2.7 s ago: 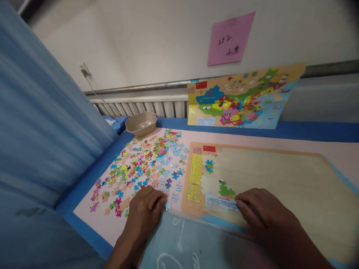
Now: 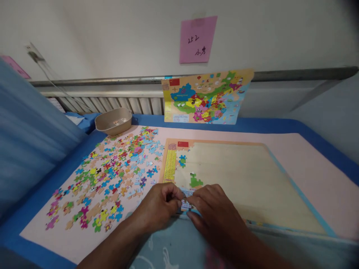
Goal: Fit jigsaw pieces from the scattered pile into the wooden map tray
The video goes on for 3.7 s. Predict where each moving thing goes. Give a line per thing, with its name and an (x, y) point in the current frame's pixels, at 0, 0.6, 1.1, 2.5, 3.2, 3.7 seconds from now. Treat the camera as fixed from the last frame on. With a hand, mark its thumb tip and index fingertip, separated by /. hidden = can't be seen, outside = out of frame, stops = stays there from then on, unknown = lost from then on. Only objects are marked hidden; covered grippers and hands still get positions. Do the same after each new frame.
left hand: (179, 202)/(179, 201) (172, 215)/(174, 217) (172, 216)/(172, 220) (173, 213)/(178, 212) (174, 212)/(178, 211) (174, 212)/(176, 214)

